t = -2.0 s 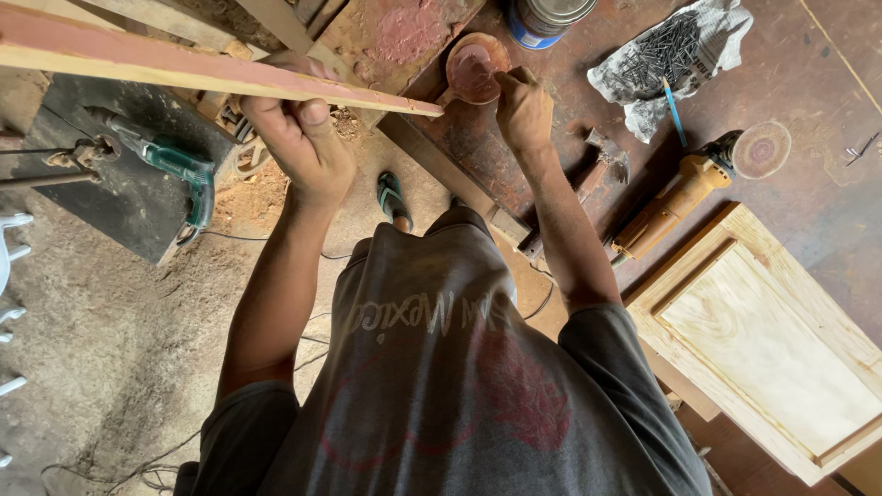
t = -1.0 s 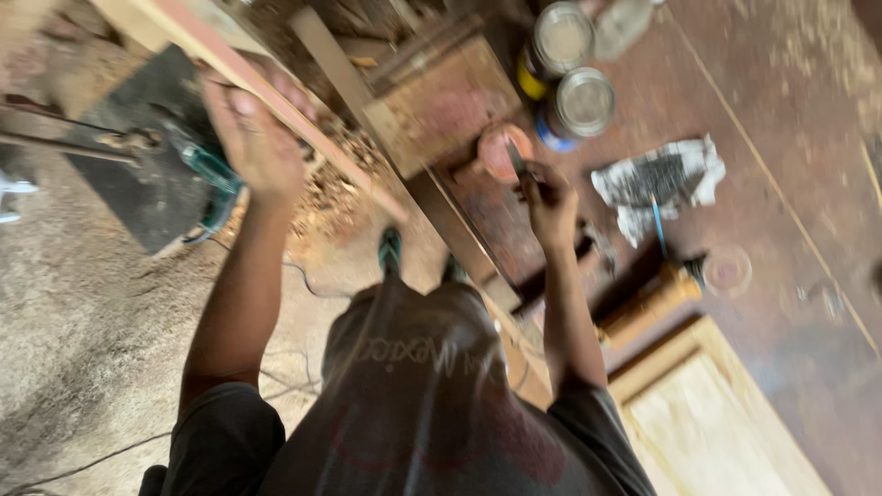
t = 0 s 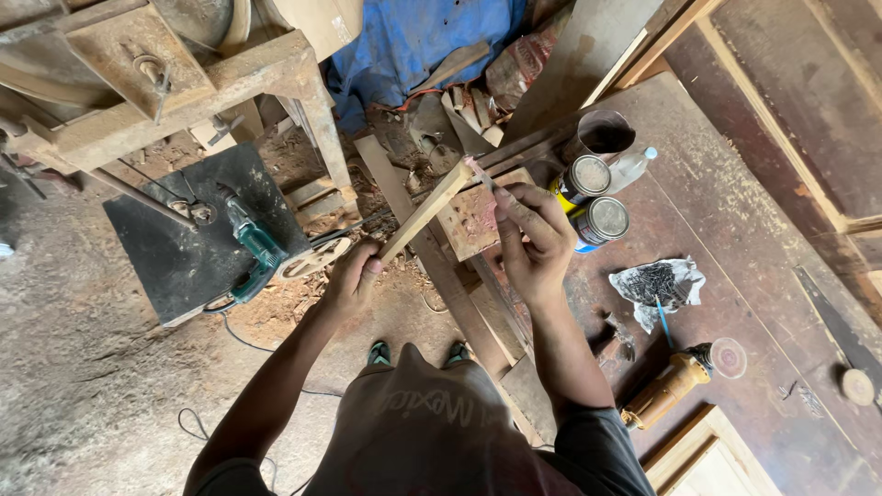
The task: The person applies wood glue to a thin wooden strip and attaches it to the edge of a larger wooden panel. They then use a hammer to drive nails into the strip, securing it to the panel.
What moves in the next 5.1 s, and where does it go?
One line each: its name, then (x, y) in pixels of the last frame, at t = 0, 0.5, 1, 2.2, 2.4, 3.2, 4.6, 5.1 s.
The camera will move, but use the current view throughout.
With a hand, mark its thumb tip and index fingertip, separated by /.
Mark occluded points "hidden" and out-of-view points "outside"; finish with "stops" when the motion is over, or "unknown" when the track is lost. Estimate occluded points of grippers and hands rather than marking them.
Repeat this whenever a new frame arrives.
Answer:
thin wooden strip: (391, 248) (378, 248) (383, 268) (376, 273) (375, 274) (356, 244) (257, 249) (258, 266)
putty knife with dark handle: (498, 190) (501, 209) (495, 215) (499, 234) (480, 231) (503, 246) (553, 260) (539, 265)
left hand: (377, 261)/(383, 256) (364, 266)/(372, 261) (369, 281)/(373, 277) (364, 288)/(365, 281) (363, 287)/(363, 278) (347, 258)/(349, 255) (173, 231)/(189, 206) (185, 256)/(204, 238)
right hand: (496, 207)/(497, 192) (510, 224)/(498, 214) (500, 230)/(489, 220) (499, 247)/(491, 231) (490, 254)/(481, 234) (503, 258)/(498, 243) (548, 262)/(542, 254) (541, 266)/(536, 259)

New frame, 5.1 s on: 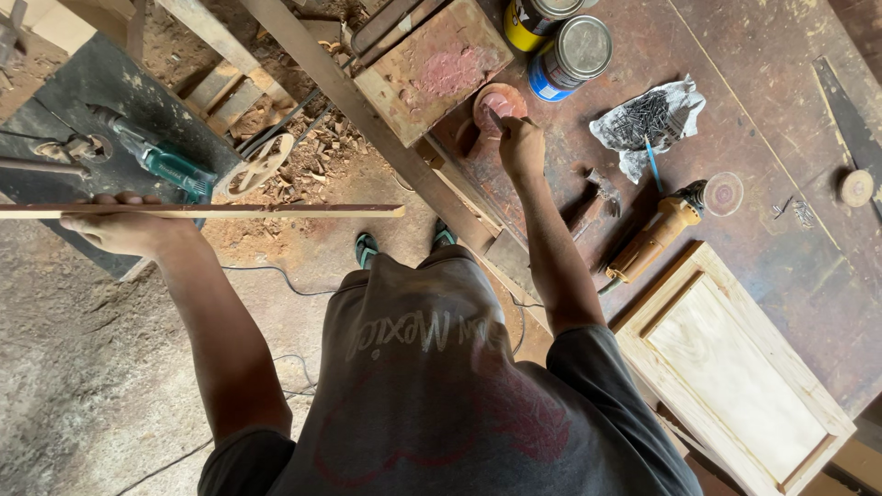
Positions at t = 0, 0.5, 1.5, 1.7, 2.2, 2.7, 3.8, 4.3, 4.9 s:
thin wooden strip: (168, 211) (208, 217) (270, 203) (264, 201) (260, 194) (262, 193) (237, 185) (239, 186) (244, 184)
putty knife with dark handle: (506, 130) (506, 121) (397, 238) (401, 241) (427, 230) (429, 234) (423, 209) (417, 205) (417, 214)
left hand: (64, 225)/(79, 195) (133, 221)/(161, 207) (198, 190)/(213, 184) (186, 187)/(204, 183) (187, 185)/(203, 178) (186, 186)/(205, 179) (145, 195)/(172, 184) stops
right hand: (508, 130)/(502, 122) (511, 128)/(506, 117) (396, 248)/(387, 240) (404, 252)/(395, 245) (437, 235)/(424, 235) (448, 238)/(423, 231) (428, 226)/(420, 203) (419, 226)/(412, 201) (424, 231)/(411, 212)

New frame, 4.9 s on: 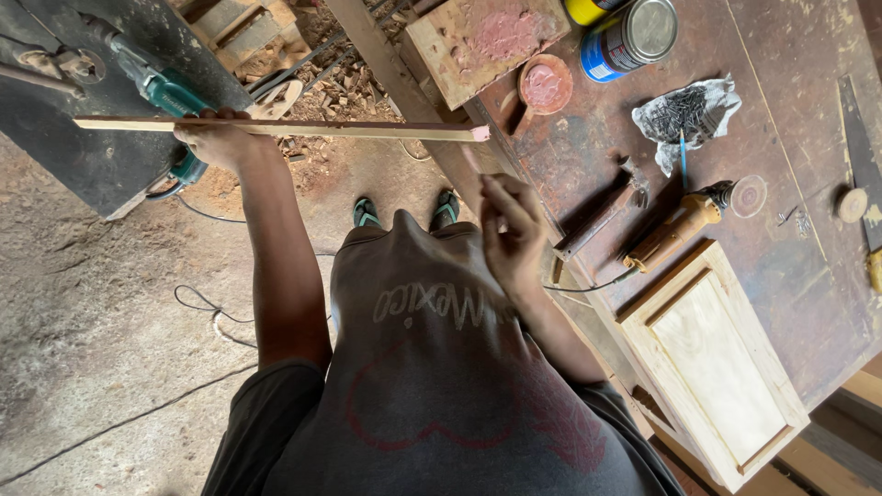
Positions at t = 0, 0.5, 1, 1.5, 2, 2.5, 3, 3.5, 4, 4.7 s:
thin wooden strip: (273, 127) (257, 126) (228, 50) (313, 107) (334, 122) (334, 111) (346, 110) (365, 119) (366, 134) (314, 117)
putty knife with dark handle: (484, 180) (488, 182) (504, 159) (404, 98) (418, 83) (455, 63) (465, 49) (513, 65) (526, 69) (677, 15)
left hand: (171, 124)/(201, 117) (158, 123)/(184, 109) (252, 94)/(251, 82) (310, 123)/(299, 115) (332, 141)/(325, 126) (334, 140)/(328, 120) (347, 132)/(342, 118) (361, 146)/(356, 134) (361, 162)/(359, 152) (327, 140)/(327, 127)
right hand: (486, 199)/(480, 177) (495, 202)/(486, 179) (519, 176)/(510, 154) (455, 141)/(415, 103) (446, 121)/(407, 94) (475, 97)/(455, 55) (470, 88)/(448, 56) (511, 98)/(506, 73) (520, 97)/(512, 80) (651, 66)/(661, 57)

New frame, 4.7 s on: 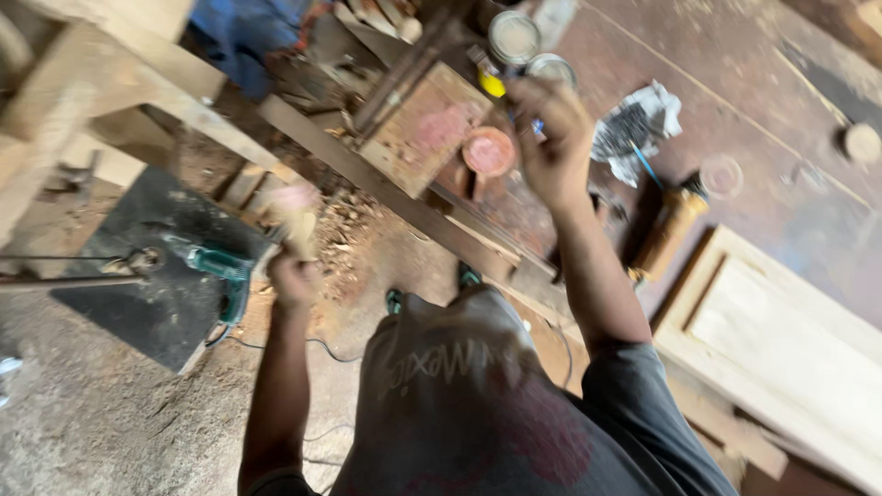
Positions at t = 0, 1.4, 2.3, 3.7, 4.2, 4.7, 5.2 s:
thin wooden strip: (298, 241) (502, 268) outside (804, 442) (790, 422) (782, 412) (773, 403)
putty knife with dark handle: (510, 85) (516, 194) (516, 194) hidden hidden hidden hidden
left hand: (311, 255)/(311, 246) (452, 221)/(451, 206) (683, 480)/(670, 485) (737, 391)/(743, 385) (732, 380)/(738, 375) (718, 371)/(724, 366) (726, 376)/(730, 372)
right hand: (521, 121)/(521, 114) (561, 421)/(573, 424) outside (848, 473)/(858, 471) (834, 445)/(842, 444) (825, 437)/(833, 435) (827, 443)/(833, 438)

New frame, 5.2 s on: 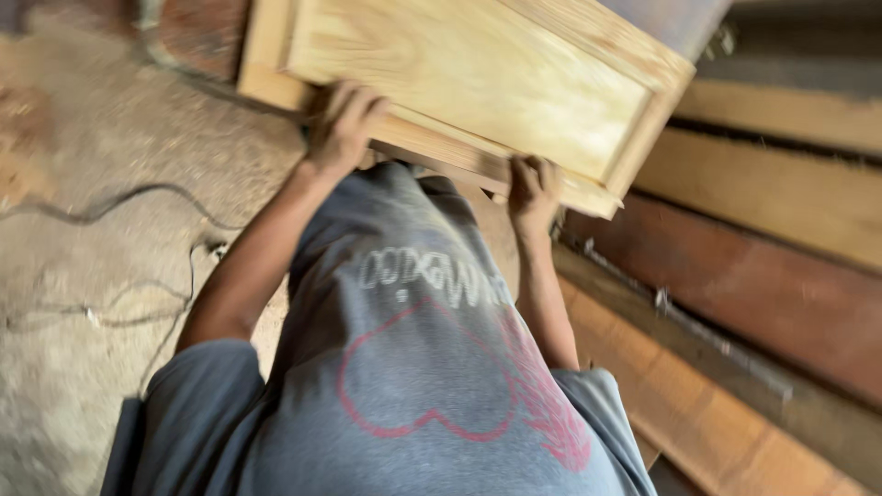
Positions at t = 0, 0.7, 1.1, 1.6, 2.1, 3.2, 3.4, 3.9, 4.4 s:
thin wooden strip: (448, 132) (464, 133) (463, 133) (461, 134) (482, 142) (483, 142) (490, 141) (470, 142) (466, 140)
left hand: (383, 110)/(385, 103) (380, 110)/(397, 98) (373, 111)/(393, 97) (514, 169)/(532, 158) (556, 180)/(563, 176) (555, 178)/(572, 176) (554, 177)/(569, 176) (543, 213)/(565, 174) (543, 213)/(574, 174)
right hand: (516, 165)/(518, 158) (517, 161)/(520, 152) (521, 166)/(521, 149) (599, 210)/(625, 209) (608, 202)/(624, 201) (604, 199)/(638, 202) (603, 198)/(614, 193) (595, 200)/(626, 206) (599, 197)/(620, 201)

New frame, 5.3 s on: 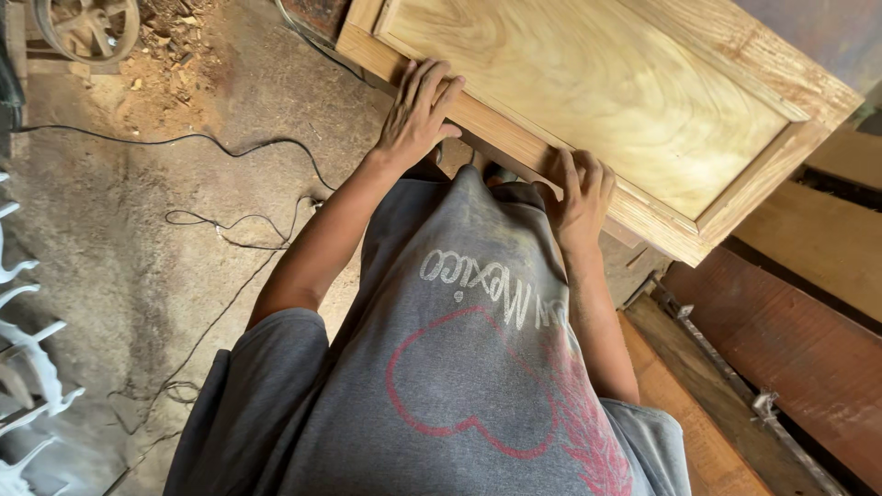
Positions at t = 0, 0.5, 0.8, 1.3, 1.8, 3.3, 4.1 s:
thin wooden strip: (521, 127) (514, 120) (522, 121) (526, 128) (540, 140) (499, 108) (501, 105)
left hand: (459, 135)/(459, 80) (448, 124)/(450, 72) (449, 121)/(454, 74) (444, 121)/(452, 73) (442, 117)/(450, 73) (357, 71)/(369, 15) (364, 78)/(392, 32)
right hand: (538, 189)/(565, 151) (529, 173)/(551, 136) (534, 161)/(557, 135) (535, 172)/(555, 144) (532, 180)/(550, 143) (409, 139)/(448, 123) (384, 84)/(414, 52)

